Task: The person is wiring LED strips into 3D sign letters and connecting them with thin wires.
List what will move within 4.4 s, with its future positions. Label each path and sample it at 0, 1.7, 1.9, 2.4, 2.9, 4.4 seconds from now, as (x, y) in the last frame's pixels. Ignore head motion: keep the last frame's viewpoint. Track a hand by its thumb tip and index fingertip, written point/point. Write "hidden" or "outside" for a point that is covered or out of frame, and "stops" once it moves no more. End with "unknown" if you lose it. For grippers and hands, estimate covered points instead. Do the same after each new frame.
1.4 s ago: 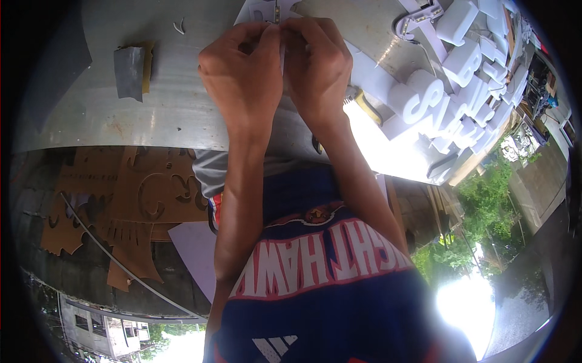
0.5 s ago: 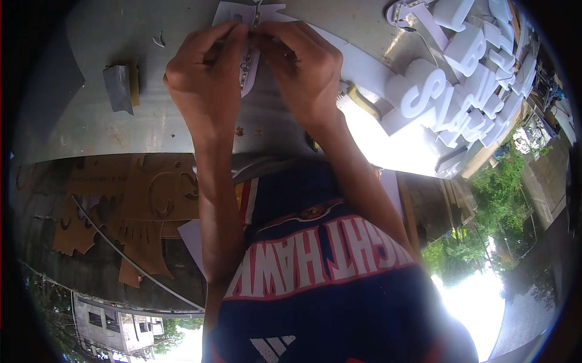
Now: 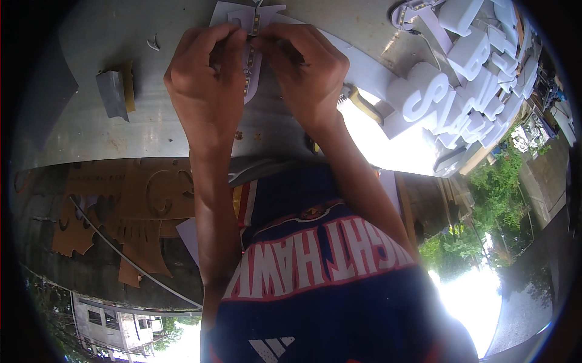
white J-shaped letter backing with LED strip: (251, 56) (234, 57) (234, 58) (243, 56) (238, 61) (238, 61)
left hand: (243, 36)/(237, 29) (247, 43)/(243, 36) (249, 42)/(242, 34) (247, 59)/(228, 40) (210, 80)/(196, 64) (226, 17)/(220, 2)
right hand: (263, 41)/(268, 29) (264, 43)/(261, 22) (264, 43)/(261, 22) (265, 45)/(276, 24) (294, 52)/(305, 30) outside

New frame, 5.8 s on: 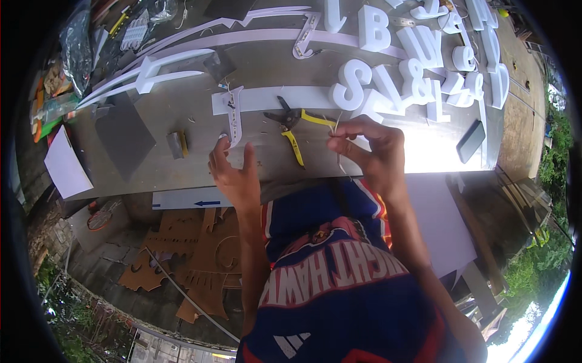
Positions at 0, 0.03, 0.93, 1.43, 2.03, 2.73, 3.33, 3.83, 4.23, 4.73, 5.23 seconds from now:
short thin two-strand wire: (337, 143) (339, 143) (538, 125) (485, 167) (394, 145) (392, 151) (394, 156) (395, 155) (394, 157) (411, 130) (341, 60)
left hand: (257, 148)/(237, 140) (252, 146)/(230, 138) (240, 138)/(233, 137) (248, 148)/(239, 145) (250, 137)/(234, 126) (292, 69)/(292, 62) (290, 63)/(293, 54) (311, 61)/(313, 50) (311, 54)/(306, 50) (305, 43)/(303, 44) (307, 40)/(307, 45)
right hand: (329, 145)/(333, 132) (335, 137)/(338, 126) (542, 124)/(544, 116) (505, 162)/(507, 152) (400, 133)/(399, 132) (397, 135)/(401, 135) (402, 138)/(405, 139) (402, 137)/(405, 138) (401, 139)/(405, 139) (414, 125)/(412, 127) (330, 57)/(328, 61)

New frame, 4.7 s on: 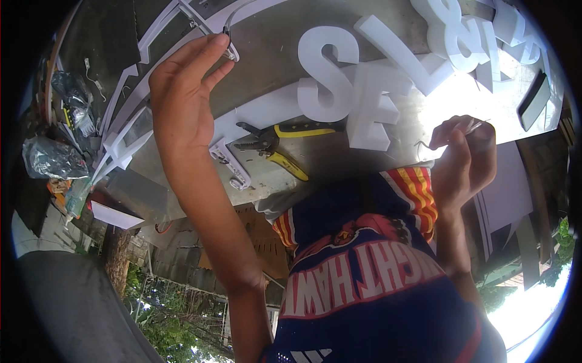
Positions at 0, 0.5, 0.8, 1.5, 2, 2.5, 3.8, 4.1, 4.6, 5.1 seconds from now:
white J-shaped letter backing with LED strip: (231, 163) (231, 163) (231, 163) (231, 163) (231, 163) (231, 163) (231, 163) (231, 163) (231, 163) (245, 156)
white J-shaped letter backing with LED strip and long lead: (202, 23) (210, 26) (241, 46) (243, 47) (221, 30) (236, 39) (219, 57) stops
short thin two-strand wire: (450, 136) (283, 43) (292, 58) (314, 94) (279, 15) (277, 17) (307, 88) (209, 111) (216, 111) (223, 111)
left hand: (216, 40)/(220, 36) (214, 38)/(226, 37) (218, 37)/(231, 31) (234, 41)/(239, 33) (229, 46)/(235, 40) (223, 1)/(230, 6) (169, 122)/(173, 115) (203, 163)/(201, 156) (219, 141)/(217, 135) (267, 144)/(236, 143)
right hand: (455, 130)/(454, 126) (255, 57)/(264, 55) (241, 31)/(261, 41) (253, 7)/(270, 24) (257, 18)/(269, 31) (262, 23)/(268, 30) outside/(254, 13) (208, 105)/(216, 107) (211, 120)/(218, 107) (224, 118)/(224, 109)

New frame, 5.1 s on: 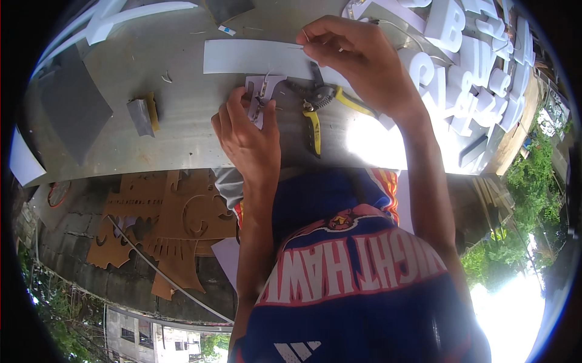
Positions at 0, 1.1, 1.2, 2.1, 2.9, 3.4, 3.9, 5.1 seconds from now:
white J-shaped letter backing with LED strip: (258, 106) (379, 84) (379, 83) (398, 101) stops
short thin two-strand wire: (309, 42) (399, 118) (397, 113) (385, 105) (406, 141) (412, 175) (421, 213) (425, 234)
left hand: (271, 109)/(243, 91) (354, 81)/(376, 65) (351, 81)/(372, 64) (380, 98)/(384, 90) (410, 139)/(410, 134) (402, 169)/(396, 167) (411, 210)/(420, 209) (410, 220)/(413, 219)
right hand: (310, 47)/(305, 41) (401, 120)/(413, 112) (399, 115)/(411, 106) (388, 107)/(397, 98) (408, 145)/(422, 126) (405, 177)/(435, 169) (416, 214)/(449, 194) (413, 228)/(456, 224)

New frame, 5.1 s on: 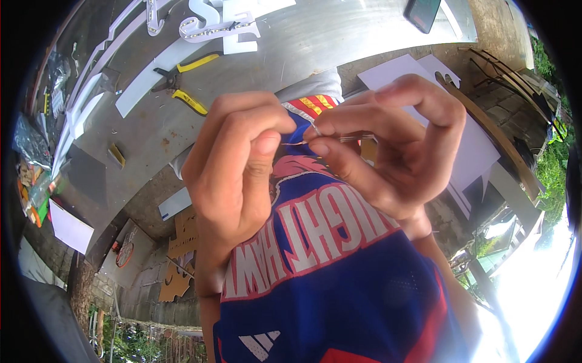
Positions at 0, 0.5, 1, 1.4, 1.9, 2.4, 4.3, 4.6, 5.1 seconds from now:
white J-shaped letter backing with LED strip: (218, 31) (218, 31) (218, 31) (218, 31) (218, 31) (218, 31) (235, 35) (245, 40) (245, 36)
short thin two-strand wire: (332, 138) (337, 135) (339, 117) (346, 124) (335, 134) (353, 133) (313, 24) (308, 28) (306, 32)
left hand: (284, 129)/(283, 125) (297, 125)/(296, 118) (281, 117)/(294, 106) (294, 121)/(291, 109) (289, 124)/(298, 112) (296, 119)/(301, 116) (252, 36)/(255, 21) (271, 39)/(273, 23) (277, 29)/(277, 21)
right hand: (318, 141)/(386, 81) (322, 137)/(378, 72) (332, 126)/(374, 87) (331, 122)/(388, 74) (329, 141)/(365, 106) (334, 137)/(379, 120) (308, 23)/(326, 9) (304, 30)/(308, 21) (302, 32)/(304, 29)

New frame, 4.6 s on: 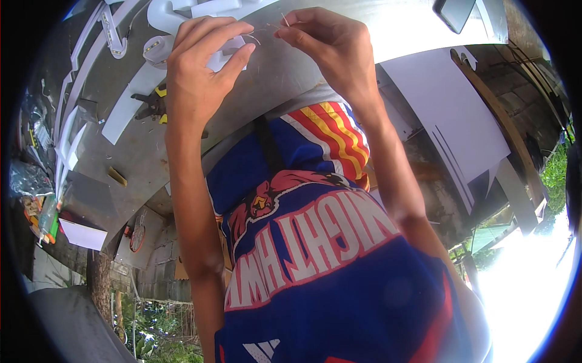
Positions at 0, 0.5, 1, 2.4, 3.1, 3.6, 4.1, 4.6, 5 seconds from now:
white J-shaped letter backing with LED strip: (216, 51) (215, 47) (218, 45) (187, 147) (186, 164) (222, 50) (209, 63) (215, 62) (214, 61)
short thin two-strand wire: (289, 26) (288, 30) (292, 31) (269, 106) (256, 124) (273, 23) (283, 28) (294, 30) (296, 33)
left hand: (246, 45)/(246, 27) (251, 33)/(250, 23) (250, 33)/(250, 24) (174, 110)/(160, 96) (178, 121)/(158, 108) (217, 40)/(225, 18) (237, 36)/(239, 22) (250, 39)/(249, 26) (252, 38)/(251, 27)
right hand: (285, 31)/(290, 15) (283, 33)/(286, 25) (285, 35)/(287, 27) (268, 121)/(263, 92) (258, 137)/(250, 111) (268, 28)/outside (276, 28)/outside (282, 31)/outside (283, 39)/(277, 1)

